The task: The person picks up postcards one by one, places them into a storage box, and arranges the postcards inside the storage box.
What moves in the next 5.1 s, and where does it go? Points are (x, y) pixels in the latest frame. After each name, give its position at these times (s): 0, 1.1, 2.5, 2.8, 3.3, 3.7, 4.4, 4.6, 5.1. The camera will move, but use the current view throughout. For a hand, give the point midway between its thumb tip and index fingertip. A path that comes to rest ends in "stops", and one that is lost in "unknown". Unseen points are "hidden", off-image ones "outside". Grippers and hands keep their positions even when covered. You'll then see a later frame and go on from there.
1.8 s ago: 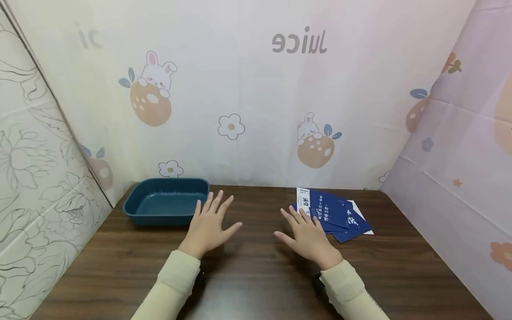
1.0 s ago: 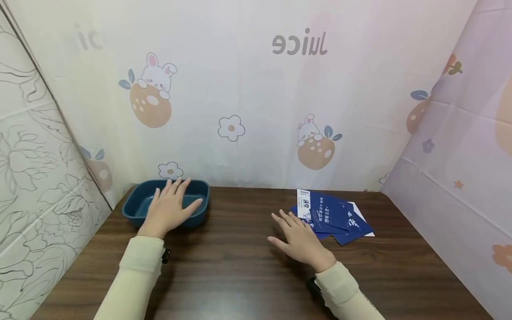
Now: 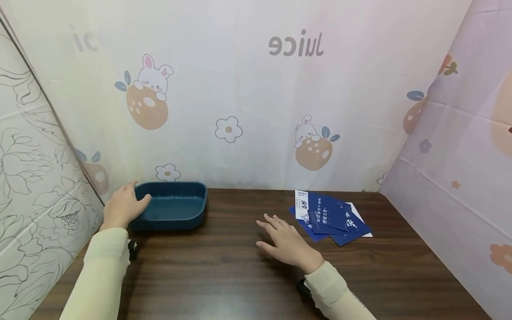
teal plastic storage box: (164, 206) (165, 206) (186, 215) (194, 218) (208, 223) (218, 225) (239, 231) (243, 232) (247, 233)
left hand: (148, 189) (130, 201) (151, 209) (160, 211) (175, 215) (185, 218) (205, 224) (209, 226) (214, 223)
right hand: (265, 233) (260, 237) (295, 217) (304, 213) (317, 210) (323, 209) (337, 207) (338, 207) (342, 206)

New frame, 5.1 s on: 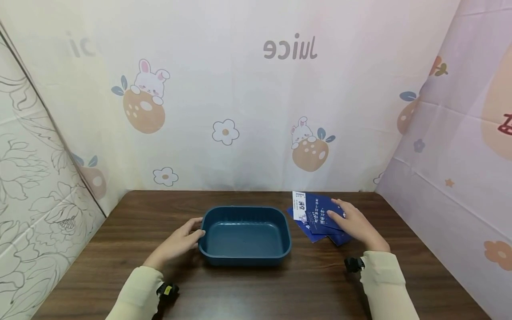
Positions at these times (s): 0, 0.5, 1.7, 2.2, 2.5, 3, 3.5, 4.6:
blue postcard with two lines of text: (324, 215) (324, 215) (324, 215) (323, 216) (323, 217) (324, 216) (319, 210) (313, 204)
right hand: (339, 206) (342, 206) (349, 214) (348, 213) (348, 212) (346, 211) (341, 202) (330, 188)

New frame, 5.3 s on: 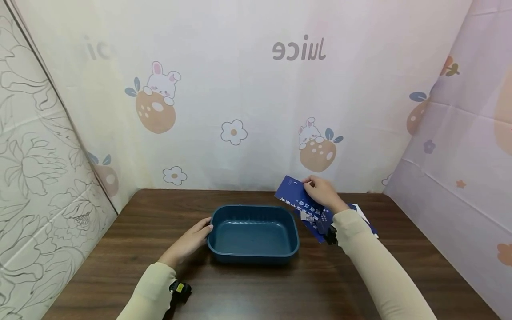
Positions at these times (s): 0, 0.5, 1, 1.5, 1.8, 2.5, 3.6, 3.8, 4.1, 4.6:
blue postcard with two lines of text: (301, 197) (284, 198) (275, 201) (261, 214) (256, 218) (253, 233) (251, 239) stops
right hand: (312, 184) (296, 182) (285, 185) (269, 197) (263, 202) (260, 217) (257, 227) (256, 228) (260, 223) (276, 211)

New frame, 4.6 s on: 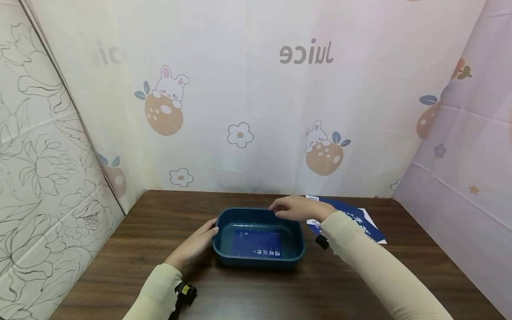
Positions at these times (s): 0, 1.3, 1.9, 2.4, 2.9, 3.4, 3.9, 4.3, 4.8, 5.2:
blue postcard with four large characters: (354, 220) (354, 220) (354, 220) (348, 223) (349, 222) (347, 226) (345, 227) (342, 225) (337, 220) (330, 218)
right hand: (281, 214) (336, 220) (342, 223) (347, 226) (346, 224) (348, 217) (350, 213) (347, 211) (342, 206) (333, 202)

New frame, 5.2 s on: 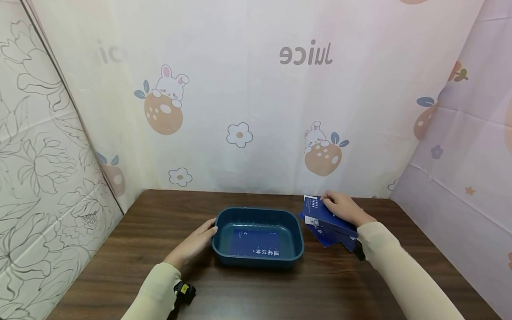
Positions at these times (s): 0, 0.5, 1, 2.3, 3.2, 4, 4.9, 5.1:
blue postcard with four large characters: (330, 217) (316, 216) (299, 217) (266, 223) (259, 232) (258, 242) stops
right hand: (331, 202) (318, 200) (301, 201) (268, 208) (264, 218) (264, 228) (264, 224) (267, 219)

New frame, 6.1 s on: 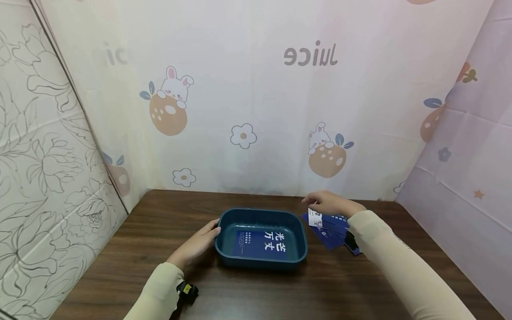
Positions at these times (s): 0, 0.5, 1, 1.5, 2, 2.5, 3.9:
blue postcard with small text: (346, 223) (346, 223) (346, 223) (346, 223) (346, 223) (351, 224) (341, 212)
right hand: (314, 206) (336, 211) (348, 214) (352, 216) (353, 216) (352, 215) (352, 198)

